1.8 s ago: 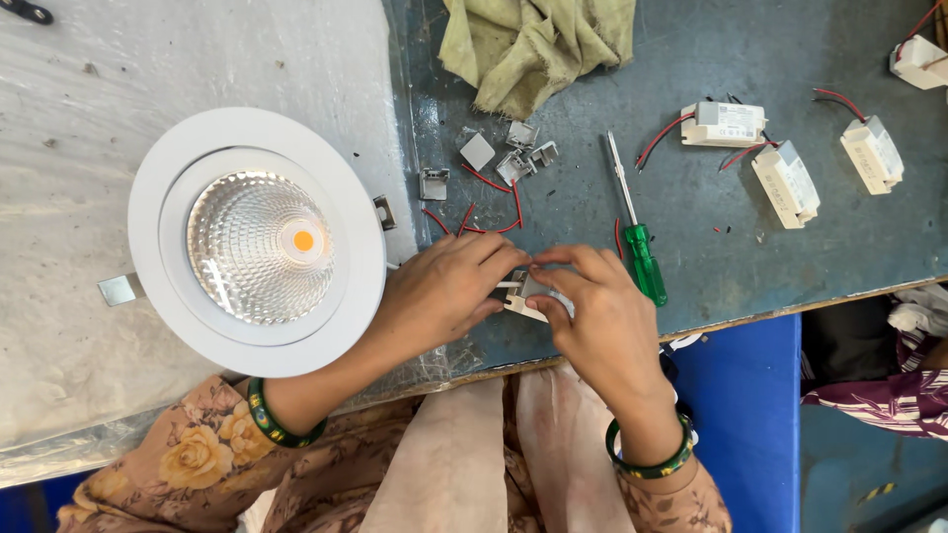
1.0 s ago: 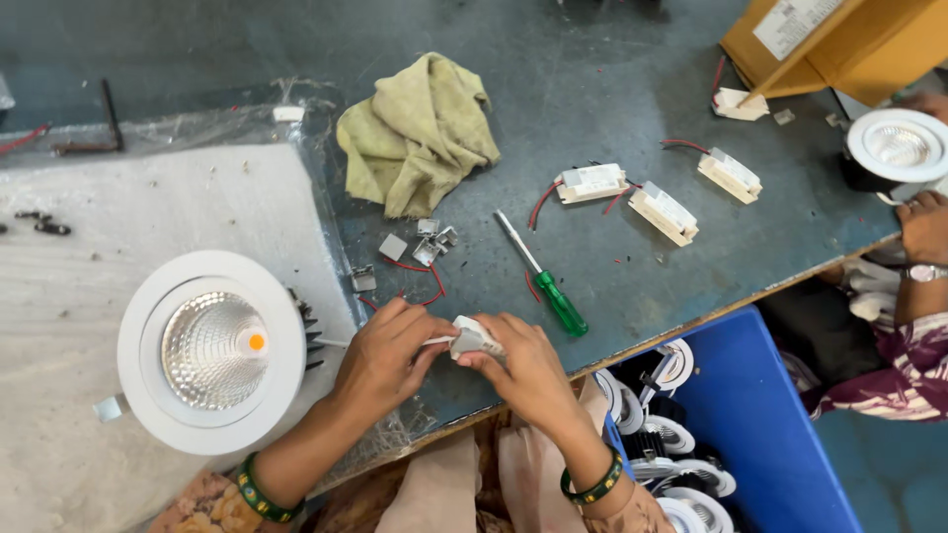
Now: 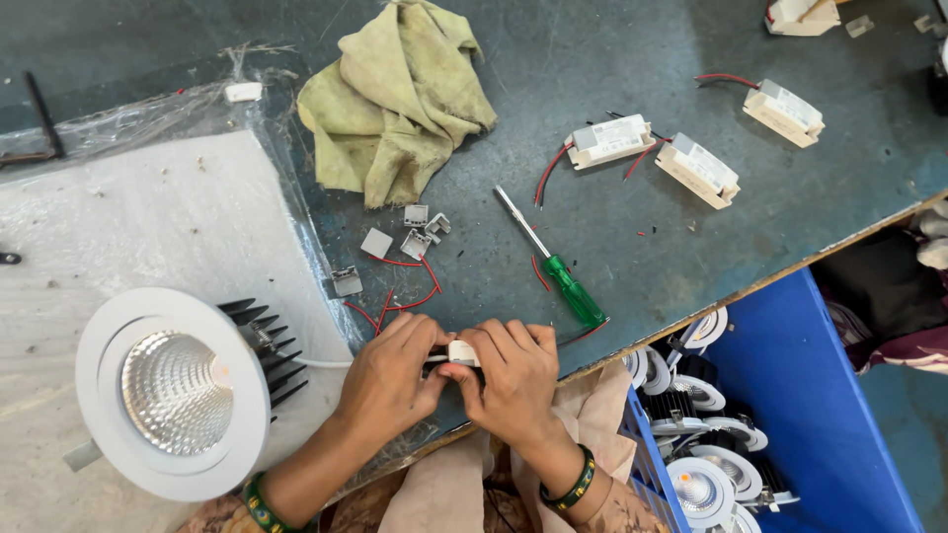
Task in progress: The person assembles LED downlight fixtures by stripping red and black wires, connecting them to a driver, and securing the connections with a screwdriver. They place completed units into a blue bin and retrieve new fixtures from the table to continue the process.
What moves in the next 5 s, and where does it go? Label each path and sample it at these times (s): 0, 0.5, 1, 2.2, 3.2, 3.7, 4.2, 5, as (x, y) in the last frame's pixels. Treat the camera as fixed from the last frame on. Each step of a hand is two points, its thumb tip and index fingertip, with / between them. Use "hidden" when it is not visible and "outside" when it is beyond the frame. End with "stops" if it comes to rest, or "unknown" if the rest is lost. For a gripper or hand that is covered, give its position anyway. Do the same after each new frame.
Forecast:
white LED downlight with black heat sink: (178, 392) (178, 392) (178, 392) outside (734, 381) (720, 363) (730, 351) (730, 351)
white LED driver with grey cap: (467, 352) (474, 325) (510, 340) (752, 419) hidden hidden hidden hidden
left hand: (443, 369)/(440, 342) (458, 343)/(456, 304) (125, 382)/(55, 358) (617, 379)/(629, 349) (595, 354)/(620, 304) (596, 359)/(619, 311) (609, 345)/(640, 295) (451, 424)/(457, 407)
right hand: (439, 362)/(461, 339) (453, 347)/(472, 299) (413, 367)/(411, 328) outside (721, 404)/(706, 403) (693, 383)/(675, 379) (671, 378)/(664, 375) (630, 416)/(629, 418)

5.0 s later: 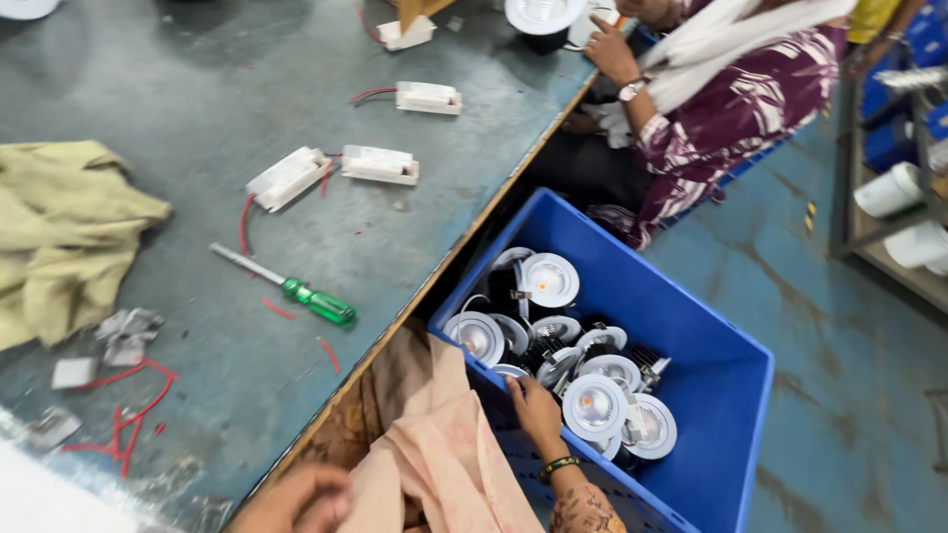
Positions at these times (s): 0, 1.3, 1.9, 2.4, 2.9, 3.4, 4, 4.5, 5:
right hand: (509, 378)/(516, 382) (518, 445)/(535, 433) (517, 422)/(537, 424) (511, 405)/(533, 407) (515, 404)/(536, 401) (370, 384)/(390, 363) (389, 397)/(400, 387) (477, 303)/(474, 303) (393, 237)/(392, 242)

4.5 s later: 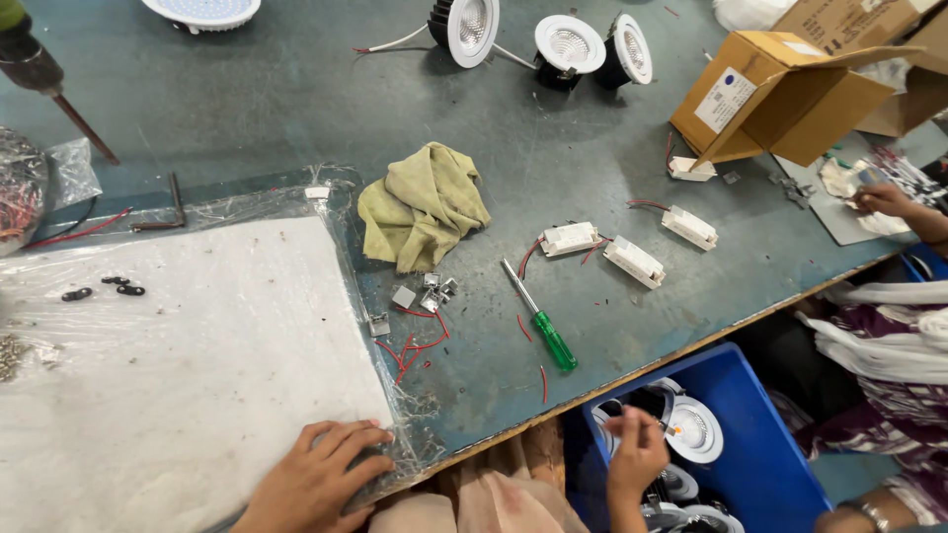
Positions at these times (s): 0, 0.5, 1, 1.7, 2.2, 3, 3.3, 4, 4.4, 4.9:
white LED downlight with black heat sink: (627, 53) (627, 53) (627, 53) (627, 53) (627, 53) (627, 53) (627, 53) (648, 63) (636, 111) (532, 184)
left hand: (368, 511)/(385, 464) (405, 456)/(407, 431) (530, 410)/(532, 398) (529, 367)/(535, 362) (550, 360)/(552, 354) (561, 348)/(560, 346) (522, 311)/(534, 317) unknown
right hand: (629, 412)/(623, 409) (592, 317)/(586, 320) (587, 324)/(580, 328) (595, 330)/(588, 336) (606, 337)/(599, 344) (636, 339)/(623, 346) (659, 234)/(648, 243) (643, 98)/(660, 99) (642, 142)/(651, 147) (514, 212)/(532, 213)

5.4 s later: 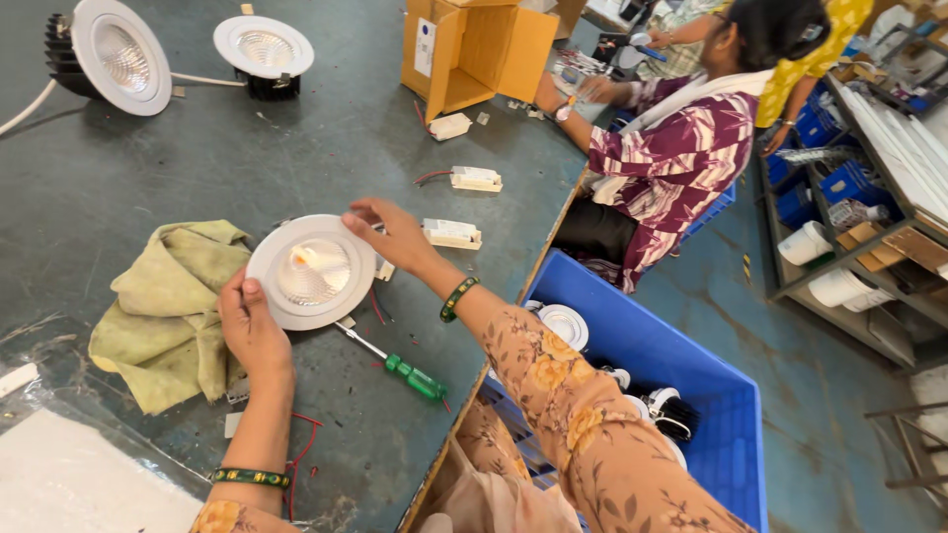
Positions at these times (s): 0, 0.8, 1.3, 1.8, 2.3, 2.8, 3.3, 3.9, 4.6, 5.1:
white LED downlight with black heat sink: (311, 271) (236, 248) (203, 246) (101, 467) outside outside stops
left hand: (248, 281)/(250, 270) (203, 277)/(202, 256) (131, 254)/(125, 230) outside outside (283, 463)/(264, 435) (298, 426)/(294, 416) (313, 432)/(307, 424) (314, 429)/(305, 425) (317, 423)/(311, 422)
right hand: (347, 220)/(353, 205) (252, 253)/(249, 208) (340, 388)/(342, 335) (330, 396)/(298, 398) (293, 417)/(267, 424) (327, 393)/(304, 404) (315, 419)/(306, 401) (328, 416)/(323, 416) (333, 417)/(333, 421) (342, 415)/(336, 394)

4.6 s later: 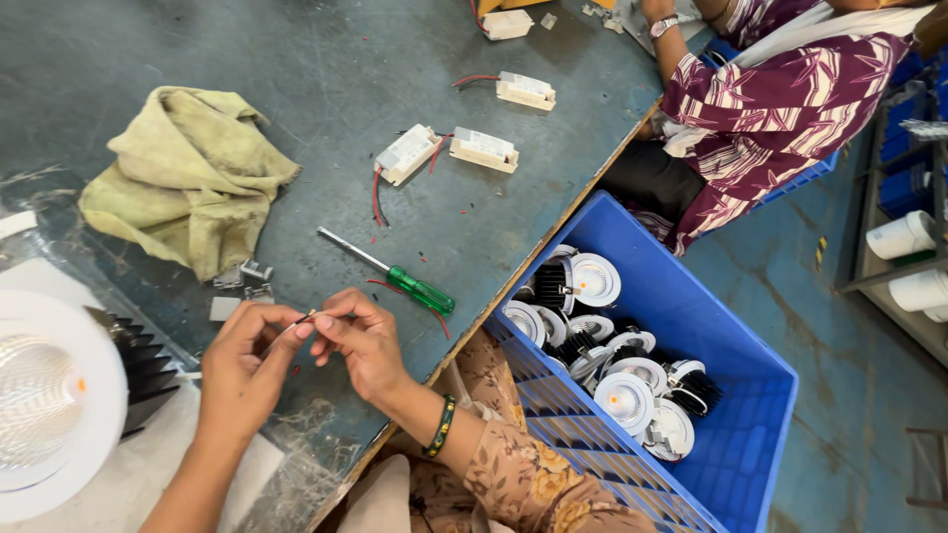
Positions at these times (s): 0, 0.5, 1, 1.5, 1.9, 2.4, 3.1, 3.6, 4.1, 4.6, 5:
left hand: (305, 328)/(297, 323) (309, 323)/(305, 321) (333, 326)/(329, 323) (322, 350)/(325, 335) (329, 351)/(322, 343) (324, 365)/(321, 365) (304, 368)/(319, 349) (315, 367)/(313, 358) (311, 382)/(305, 388) (311, 395)/(311, 400) (322, 385)/(323, 372)
right hand: (327, 320)/(327, 324) (335, 320)/(334, 298) (352, 320)/(353, 318) (355, 335)/(351, 348) (364, 350)/(372, 326) (346, 363)/(346, 358) (349, 347)/(341, 359) (369, 372)/(377, 363) (343, 378)/(344, 372) (334, 394)/(339, 384) (346, 382)/(349, 377)

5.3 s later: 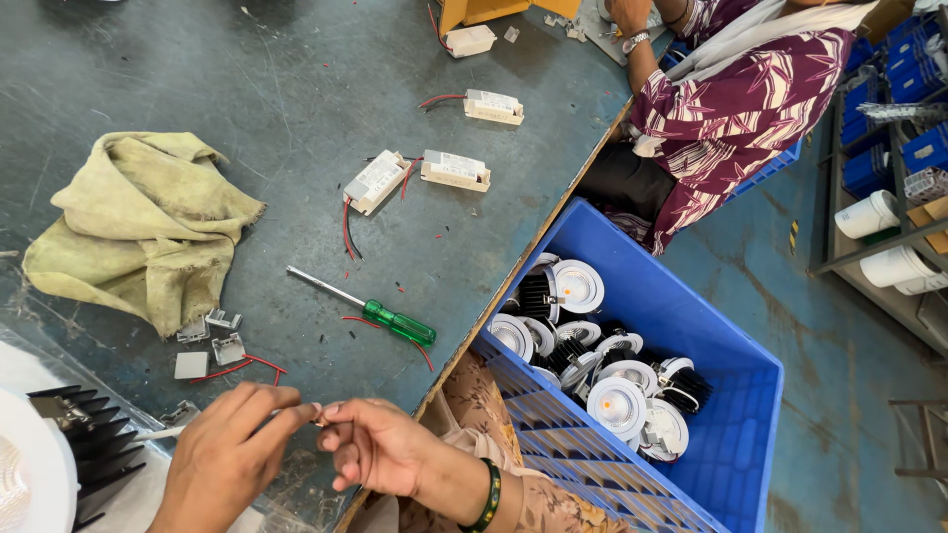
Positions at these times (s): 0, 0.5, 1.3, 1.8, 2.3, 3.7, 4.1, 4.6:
left hand: (282, 437)/(307, 407) (305, 417)/(311, 402) (327, 396)/(320, 391) (320, 407)/(325, 393) (318, 392)/(316, 387) (326, 401)/(319, 396) (326, 398)/(322, 393) (331, 391)/(331, 386)
right hand: (338, 409)/(326, 419) (357, 408)/(346, 417) (346, 384)/(344, 381) (367, 381)/(363, 390) (357, 387)/(352, 392) (346, 391)/(352, 382) (364, 371)/(363, 373) (350, 385)/(344, 375)

